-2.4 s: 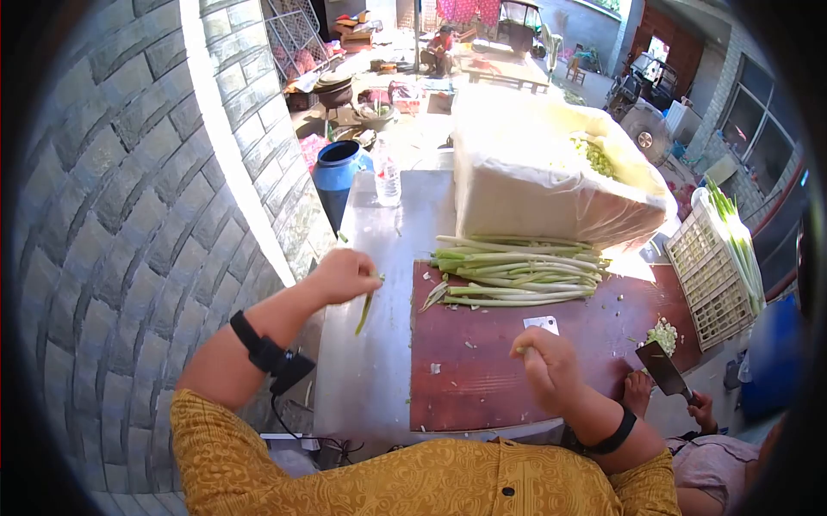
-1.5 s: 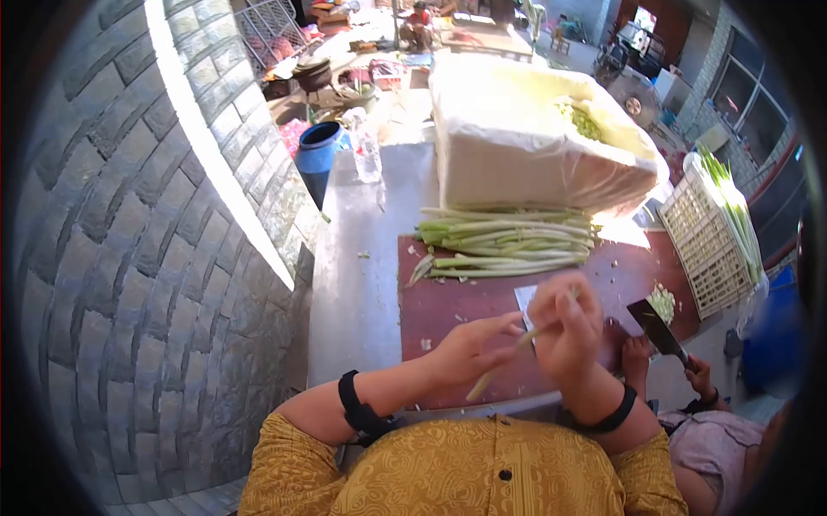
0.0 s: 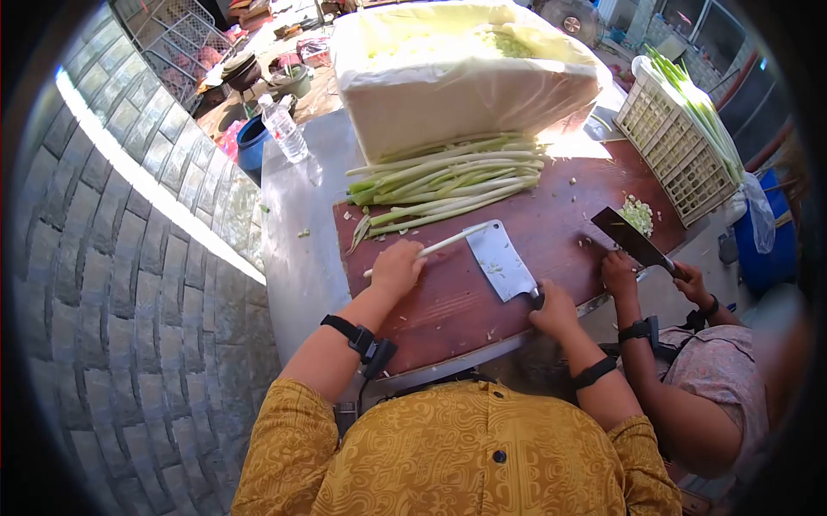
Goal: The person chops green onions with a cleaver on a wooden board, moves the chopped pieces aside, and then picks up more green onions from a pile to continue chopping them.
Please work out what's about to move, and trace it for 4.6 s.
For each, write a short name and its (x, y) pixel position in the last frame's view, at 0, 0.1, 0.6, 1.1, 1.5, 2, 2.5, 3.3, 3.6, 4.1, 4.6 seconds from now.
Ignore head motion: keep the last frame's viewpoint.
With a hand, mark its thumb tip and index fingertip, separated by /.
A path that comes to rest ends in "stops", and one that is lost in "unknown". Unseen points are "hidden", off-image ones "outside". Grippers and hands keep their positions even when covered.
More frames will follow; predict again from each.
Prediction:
steel cleaver: (501, 263) (506, 270) (537, 281) (523, 295) (516, 307) (513, 309) (503, 289) (501, 300) (504, 303) (483, 323) (470, 305)
thin pale green onion stalk: (426, 250) (427, 238) (445, 263) (443, 297) (435, 298) (435, 300) (434, 300) (434, 300) (440, 303) (442, 302) (444, 310)
left hand: (424, 260)/(419, 250) (425, 247)/(421, 237) (432, 273)/(433, 266) (442, 305)/(443, 291) (461, 293)/(462, 288) (461, 291)/(461, 287) (462, 292)/(462, 289) (473, 287)/(473, 283) (482, 290)/(477, 284) (498, 298)/(492, 291) (488, 274)/(486, 268)
right hand: (539, 310)/(540, 283) (545, 320)/(542, 299) (560, 326)/(554, 318) (547, 341)/(544, 319) (537, 356)/(545, 323) (534, 357)/(539, 326) (527, 334)/(531, 301) (524, 347)/(530, 314) (522, 349)/(529, 316) (502, 350)/(507, 318) (490, 334)/(498, 301)

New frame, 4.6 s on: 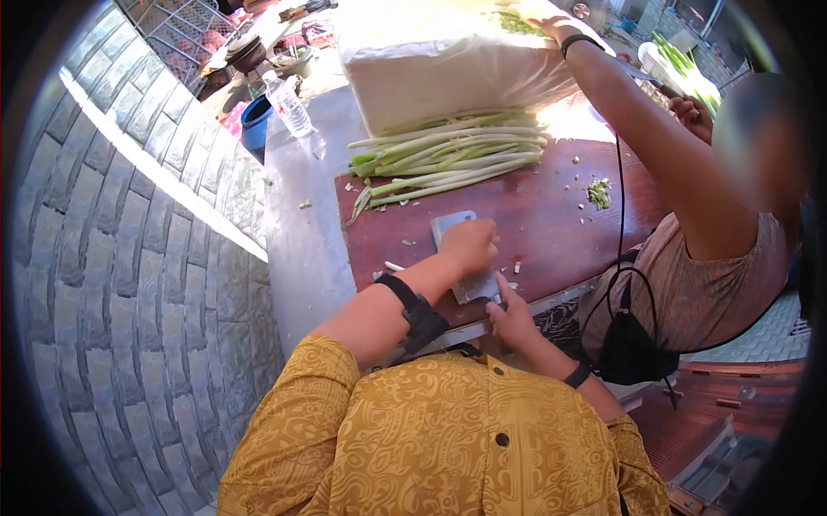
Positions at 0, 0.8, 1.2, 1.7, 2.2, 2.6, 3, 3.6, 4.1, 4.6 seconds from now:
steel cleaver: (470, 276) (511, 279) (519, 286) (517, 284) (521, 285) (526, 287) (505, 286) (520, 290) (530, 301) (488, 287)
thin pale green onion stalk: (442, 276) (440, 284) (441, 285) (424, 255) (430, 246) stops
long green onion with a thick green end: hidden hidden hidden hidden hidden hidden (443, 164) (392, 277) (404, 284) (431, 277)
left hand: (489, 244)/(486, 239) (461, 262)/(462, 239) (460, 300)/(461, 286) (439, 258)/(439, 253) (422, 189)/(418, 183) (408, 187)/(412, 181) (368, 179)/(370, 172) (306, 305)/(309, 296) (328, 304)/(330, 294) (381, 292)/(385, 279)
right hand: (489, 306)/(498, 273) (536, 332)/(547, 298) (540, 343)/(546, 319) (540, 338)/(545, 317) (540, 341)/(546, 318) (545, 341)/(551, 318) (533, 336)/(534, 312) (541, 339)/(539, 324) (551, 349)/(549, 334) (530, 345)/(527, 317)

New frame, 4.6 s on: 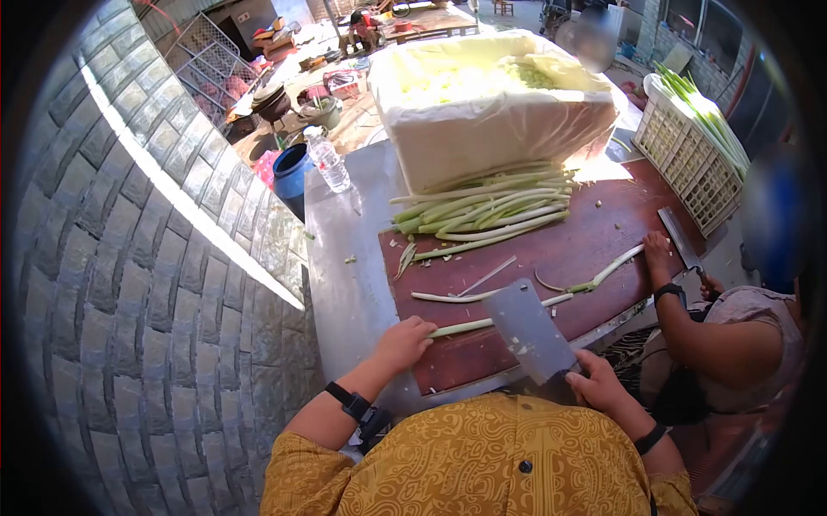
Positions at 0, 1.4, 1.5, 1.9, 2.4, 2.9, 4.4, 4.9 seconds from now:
steel cleaver: (530, 332) (585, 343) (584, 339) (548, 327) (492, 338) (484, 344) (580, 346) (546, 340)
long green onion with a thick green end: (476, 325) (473, 325) (473, 325) (461, 324) (457, 325) (453, 331) (482, 324) (470, 322)
left hand: (429, 340)/(433, 329) (490, 328)/(492, 320) (487, 331)/(490, 320) (446, 334)/(447, 325) (430, 342)/(430, 330) (431, 344)/(435, 338) (482, 335)/(488, 319) (471, 319)/(478, 306)
right hand: (569, 380)/(565, 355) (594, 388)/(598, 364) (595, 384)/(599, 364) (575, 375)/(573, 361) (531, 380)/(523, 345) (518, 386)/(509, 353) (589, 401)/(602, 365) (555, 384)/(567, 354)

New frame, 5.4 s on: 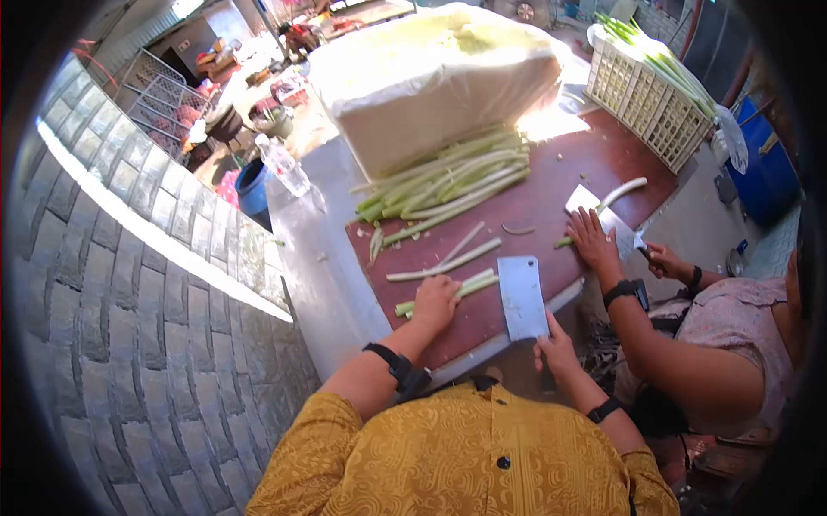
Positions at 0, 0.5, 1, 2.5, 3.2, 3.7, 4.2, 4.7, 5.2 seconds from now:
steel cleaver: (522, 298) (519, 302) (528, 303) (503, 296) (498, 298) (504, 300) (486, 320) (470, 305) (459, 299)
long green onion with a thick green end: (450, 294) (451, 300) (453, 299) (447, 301) (452, 296) (487, 288) (464, 297) (461, 305) (462, 304)
left hand: (457, 301)/(459, 285) (464, 304)/(466, 290) (465, 300)/(466, 289) (466, 297)/(464, 293) (487, 295)/(480, 284) (484, 293)/(478, 284) (502, 295)/(499, 288) (488, 309)/(482, 300) (485, 307)/(484, 303)
right hand: (539, 339)/(545, 311) (540, 340)/(542, 310) (547, 340)/(552, 313) (527, 330)/(529, 301) (515, 336)/(520, 302) (523, 351)/(521, 324) (504, 355)/(503, 326) (499, 357)/(498, 327) (490, 359)/(492, 329)

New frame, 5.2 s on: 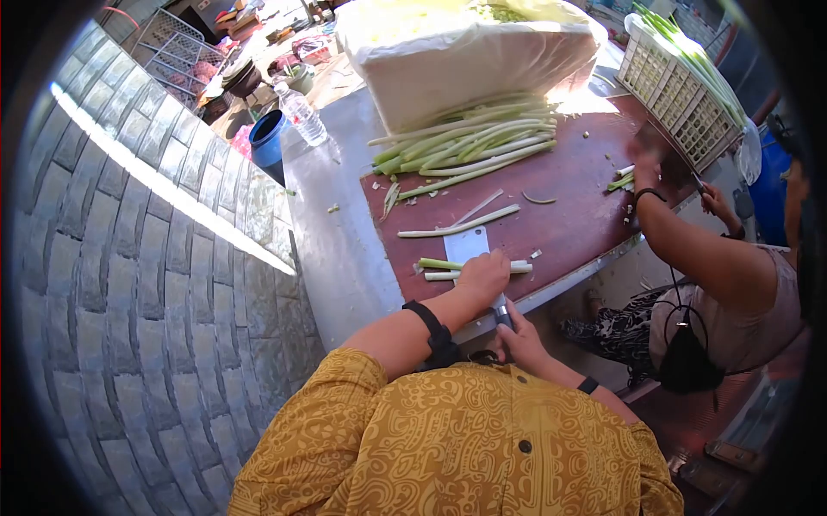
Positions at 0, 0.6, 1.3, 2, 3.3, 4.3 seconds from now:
steel cleaver: (473, 262) (463, 260) (449, 261) (516, 275) (555, 258) (566, 247)
thin pale green onion stalk: (460, 227) (460, 227) (460, 227) (450, 229) (470, 249) (471, 249)
long green onion with a thick green end: (476, 268) (472, 269) (502, 274) (462, 272) (471, 265) (474, 263)
left hand: (500, 274)/(499, 269) (498, 270)/(497, 266) (530, 278)/(529, 274) (457, 213)/(451, 206) (483, 270)/(479, 247) (491, 279)/(497, 246)
right hand: (499, 329)/(504, 297) (492, 327)/(496, 297) (480, 321)/(479, 319) (560, 335)/(556, 302) (575, 324)/(584, 292) (578, 293)/(586, 283)

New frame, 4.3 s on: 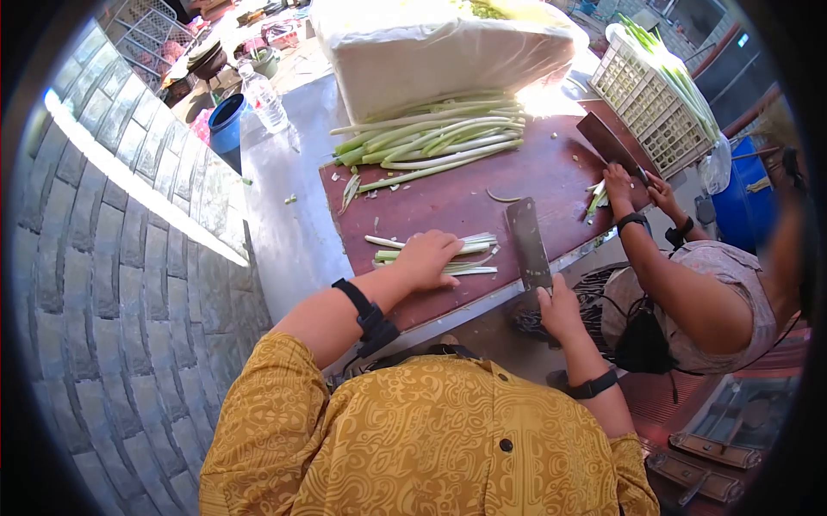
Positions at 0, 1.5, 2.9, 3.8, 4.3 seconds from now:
steel cleaver: (530, 246) (434, 255) (540, 237) (482, 232) (485, 229)
thin pale green onion stalk: (432, 245) (418, 245) (458, 224) (451, 232) (451, 233)
long green onion with a thick green end: (435, 261) (431, 250) (463, 246) stops
left hand: (453, 277)/(460, 243) (416, 257)/(416, 248) (445, 205)/(444, 193) (452, 260)/(450, 227) (451, 250)/(451, 233)
right hand: (541, 293)/(549, 283) (466, 300)/(459, 257) (554, 291)/(567, 251) (508, 282)/(507, 248) (522, 272)/(511, 228)

